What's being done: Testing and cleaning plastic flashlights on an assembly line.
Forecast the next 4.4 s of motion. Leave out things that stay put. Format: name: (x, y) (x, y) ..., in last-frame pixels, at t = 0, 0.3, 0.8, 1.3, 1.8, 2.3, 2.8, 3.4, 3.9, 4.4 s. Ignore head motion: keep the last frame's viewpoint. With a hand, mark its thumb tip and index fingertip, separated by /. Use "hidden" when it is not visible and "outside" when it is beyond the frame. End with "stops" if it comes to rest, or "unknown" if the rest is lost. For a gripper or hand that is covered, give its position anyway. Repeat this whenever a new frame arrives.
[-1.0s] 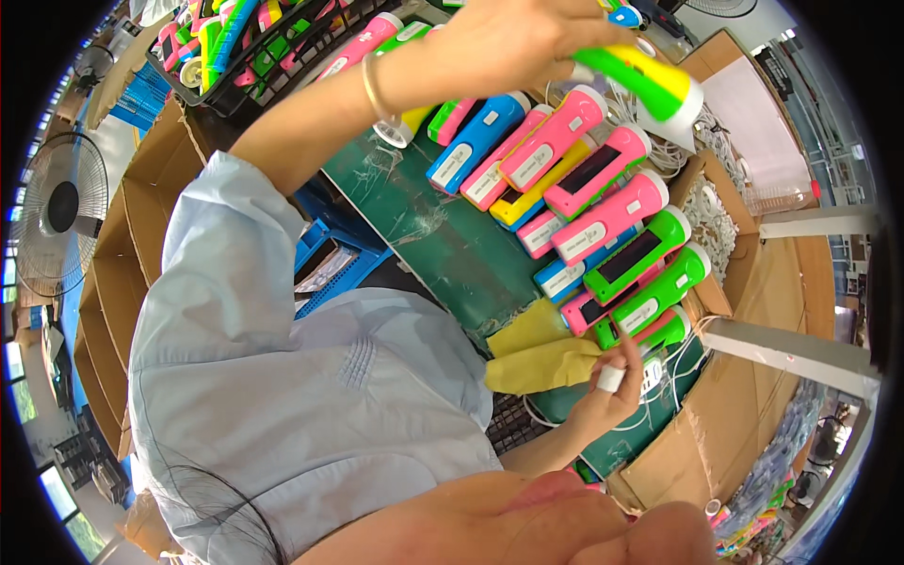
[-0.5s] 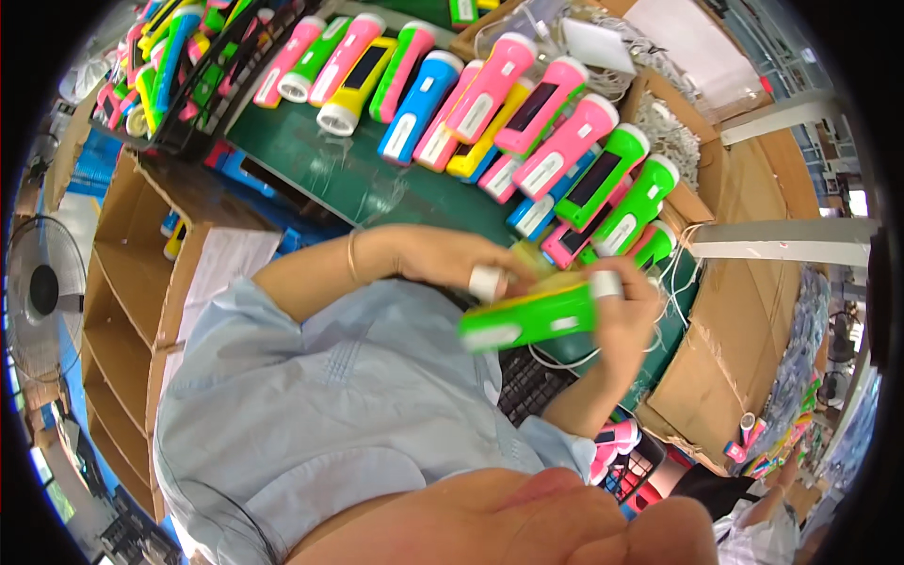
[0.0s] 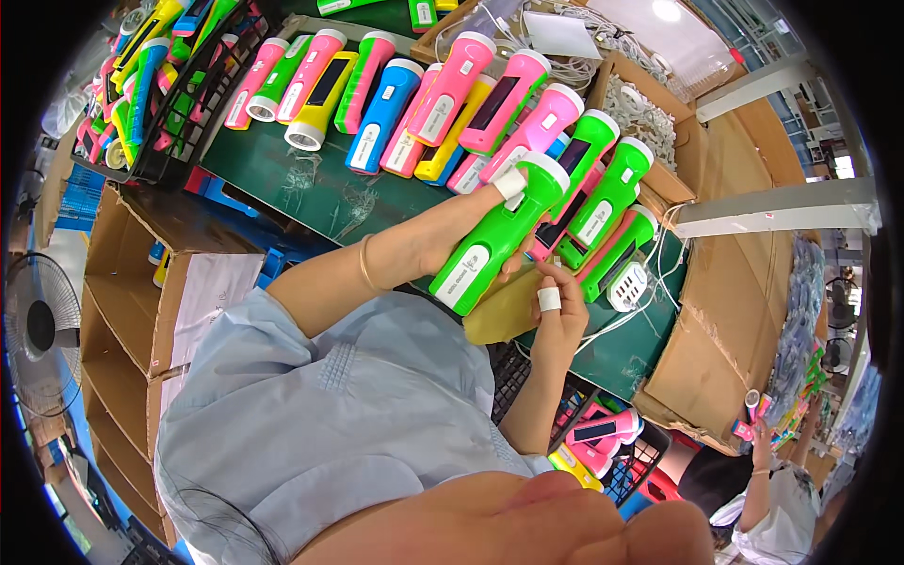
green and yellow flashlight: (499, 234) (520, 213) (504, 222) (502, 240) (498, 251) (500, 256) (497, 257) (500, 275) (490, 302) (489, 255)
white charging cable: (600, 333) (578, 277) (569, 237) (560, 238) (559, 249) (566, 263) (559, 258) hidden hidden (587, 212)
left hand: (524, 190)/(541, 221) (536, 198)/(543, 189) (528, 222)/(538, 194) (525, 261)/(541, 216) (526, 261)/(538, 224) (526, 278)/(541, 232) (520, 271)/(535, 229) (525, 300)/(523, 257) (519, 322)/(526, 282) (534, 235)/(531, 240)
right hand: (549, 278)/(544, 264) (577, 273)/(570, 257) (543, 230)/(561, 208) (537, 240)/(541, 226) (531, 246)/(538, 239) (550, 262)/(552, 251) (534, 257)/(539, 250) (552, 215)/(549, 210) (537, 236)/(528, 230) (582, 224)/(580, 201)

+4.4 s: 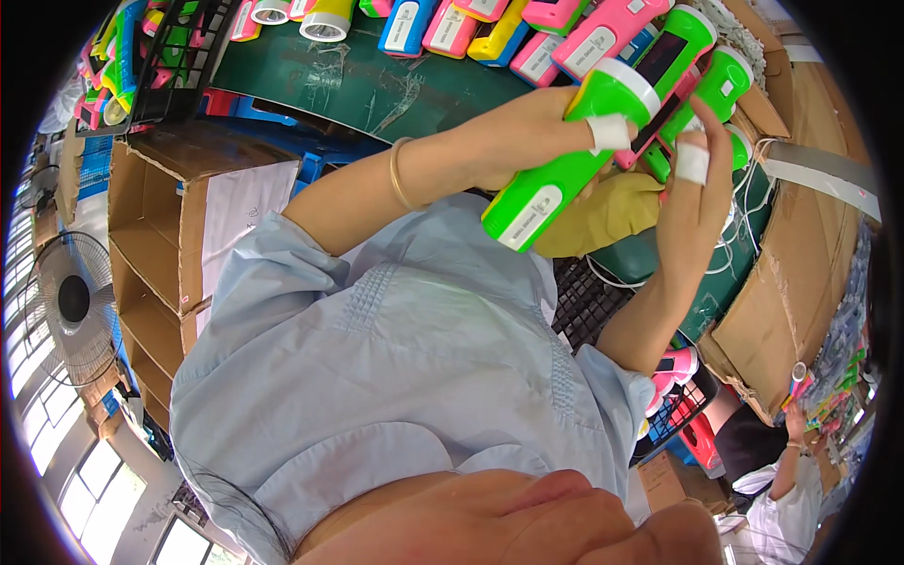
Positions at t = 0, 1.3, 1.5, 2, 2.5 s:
green and yellow flashlight: (571, 158) (564, 85) (577, 89) (590, 118) (586, 126)
white charging cable: (692, 127) (619, 160) (607, 166) (641, 188) (629, 138)
left hand: (630, 142)/(622, 147) (508, 11)/(629, 45) (573, 10)/(630, 53) (619, 99)/(627, 71) (608, 163)/(601, 85)
right hand: (686, 141)/(683, 112) (522, 164)/(593, 148) (576, 172)/(593, 153) (639, 193)/(621, 199) (628, 146)/(635, 169)

